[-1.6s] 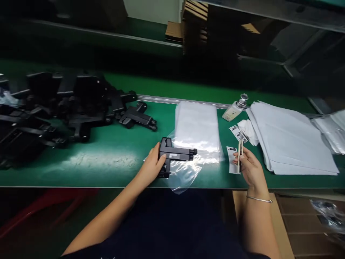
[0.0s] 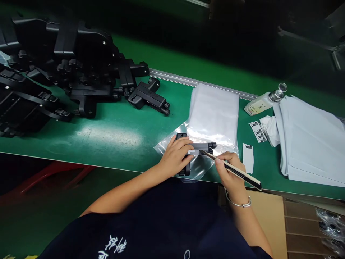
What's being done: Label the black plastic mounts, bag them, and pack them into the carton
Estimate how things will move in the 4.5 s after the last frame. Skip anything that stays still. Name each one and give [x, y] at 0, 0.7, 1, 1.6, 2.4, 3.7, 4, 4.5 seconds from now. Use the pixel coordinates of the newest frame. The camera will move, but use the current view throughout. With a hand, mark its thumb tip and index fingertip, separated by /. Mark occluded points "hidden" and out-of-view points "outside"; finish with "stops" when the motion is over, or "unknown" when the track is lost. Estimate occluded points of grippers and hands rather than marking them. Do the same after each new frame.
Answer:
black plastic T-shaped mount: [191, 149] [192, 149] [192, 148] [192, 148] [191, 148] [190, 156] [194, 155] [193, 154]
slim utility knife: [234, 170] [234, 167] [233, 173] [231, 161] [229, 170] [262, 153] stops
left hand: [191, 154]/[193, 151] [191, 154]/[194, 150] [191, 154]/[194, 150] [191, 153]/[197, 149] [191, 153]/[197, 152] [182, 140]/[182, 143] [199, 150]/[198, 154] [195, 152]/[193, 151]
right hand: [216, 159]/[217, 160] [221, 159]/[221, 159] [217, 163]/[219, 162] [223, 155]/[223, 156] [216, 165]/[217, 164] [200, 164]/[204, 149] [200, 159]/[201, 159] [211, 150]/[206, 149]

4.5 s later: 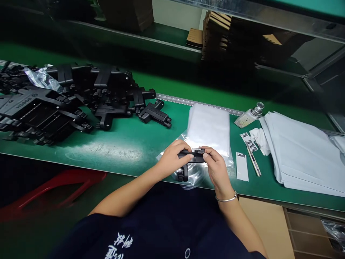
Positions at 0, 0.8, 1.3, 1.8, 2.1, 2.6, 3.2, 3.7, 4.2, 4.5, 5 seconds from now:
black plastic T-shaped mount: [190, 158] [189, 154] [207, 146] [147, 137] [118, 148] [26, 184] [16, 163] [49, 119] outside hidden hidden
small white label sticker: hidden [161, 127] [165, 127] [109, 123] [67, 140] outside outside outside hidden hidden hidden
clear plastic bag: [186, 167] [186, 167] [186, 167] [186, 167] [186, 167] [176, 162] [186, 139] [139, 105] hidden hidden hidden
left hand: [191, 155]/[190, 154] [162, 140]/[162, 137] [171, 147]/[168, 136] [142, 152]/[121, 130] [106, 158]/[90, 141] [38, 197]/outside [44, 171]/outside outside unknown
right hand: [204, 153]/[200, 153] [197, 161]/[197, 150] [208, 151]/[215, 143] [159, 147]/[162, 136] [147, 156]/[146, 137] [178, 141]/[183, 141] [184, 130]/[183, 123] [81, 131]/[78, 122] outside unknown

